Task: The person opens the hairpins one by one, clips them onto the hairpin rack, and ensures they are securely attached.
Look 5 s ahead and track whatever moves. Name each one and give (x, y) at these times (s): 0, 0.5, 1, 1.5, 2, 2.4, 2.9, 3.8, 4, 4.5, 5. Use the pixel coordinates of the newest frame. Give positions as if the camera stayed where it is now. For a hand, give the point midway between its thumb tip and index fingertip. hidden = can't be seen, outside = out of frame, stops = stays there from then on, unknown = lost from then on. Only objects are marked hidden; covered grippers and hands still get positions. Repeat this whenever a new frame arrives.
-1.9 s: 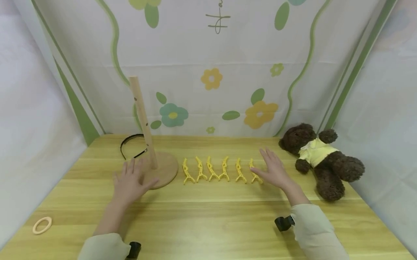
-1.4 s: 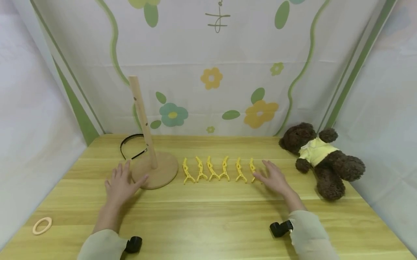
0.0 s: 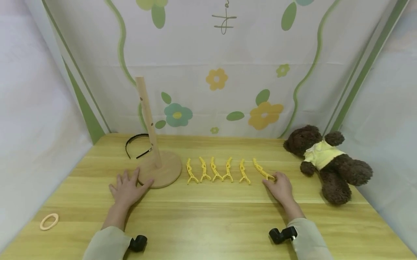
yellow hair clip: (262, 170) (262, 169) (253, 164) (227, 154) (197, 151) (178, 154) (164, 158) (160, 155) stops
right hand: (269, 179) (274, 176) (266, 168) (239, 155) (207, 151) (189, 153) (177, 156) (168, 157) (168, 156) (170, 153) (179, 148)

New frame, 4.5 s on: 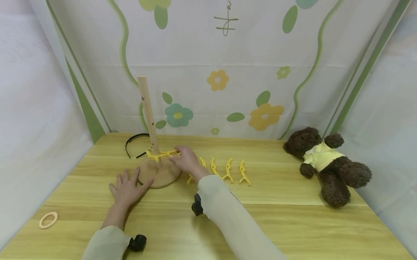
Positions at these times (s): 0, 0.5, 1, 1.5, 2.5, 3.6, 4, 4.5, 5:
right hand: (170, 153) (180, 148) (194, 147) (217, 151) (249, 164) (252, 177) (249, 179) (255, 178) (258, 170)

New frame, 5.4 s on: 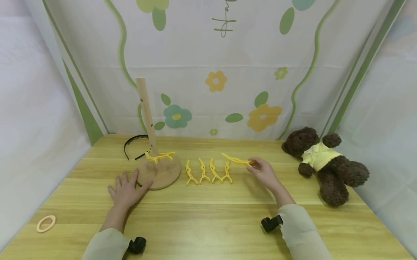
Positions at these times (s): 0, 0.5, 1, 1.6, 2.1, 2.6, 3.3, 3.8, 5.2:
yellow hair clip: (237, 160) (212, 148) (192, 143) (169, 145) (157, 147) (155, 148) (158, 147) stops
right hand: (248, 164) (224, 150) (203, 143) (180, 144) (168, 145) (165, 146) (164, 147) (164, 145) (220, 153)

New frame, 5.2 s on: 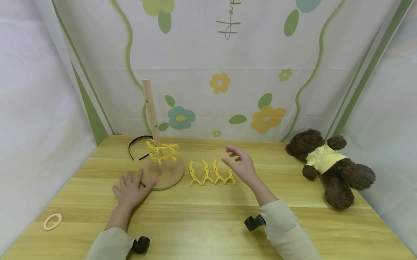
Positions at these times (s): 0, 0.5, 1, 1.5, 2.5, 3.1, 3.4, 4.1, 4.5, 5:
yellow hair clip: (231, 173) (231, 173) (231, 173) (231, 170) (233, 170) (236, 169) (234, 166) (223, 153) (203, 143) (176, 141)
right hand: (223, 154) (234, 166) (234, 179) (239, 179) (241, 178) (246, 173) (245, 169) (235, 152) (216, 142) (189, 139)

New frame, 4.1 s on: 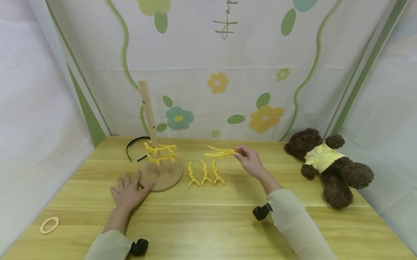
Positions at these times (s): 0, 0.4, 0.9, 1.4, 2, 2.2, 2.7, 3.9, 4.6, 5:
yellow hair clip: (222, 153) (201, 143) (174, 142) (158, 140) (158, 137) stops
right hand: (234, 153) (214, 143) (187, 139) (171, 137) (165, 137) (165, 137) (165, 134) (212, 157) (225, 167) (223, 177)

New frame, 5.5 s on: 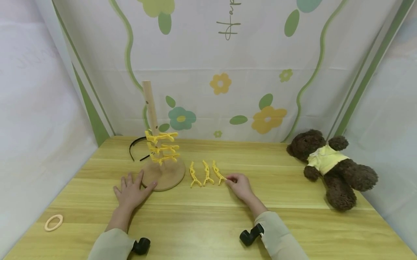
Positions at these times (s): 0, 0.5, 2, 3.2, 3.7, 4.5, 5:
yellow hair clip: (217, 172) (221, 173) (225, 172) (198, 127) (178, 123) (155, 125) (159, 122)
right hand: (226, 181) (231, 178) (234, 177) (211, 128) (192, 121) (169, 123) (166, 122)

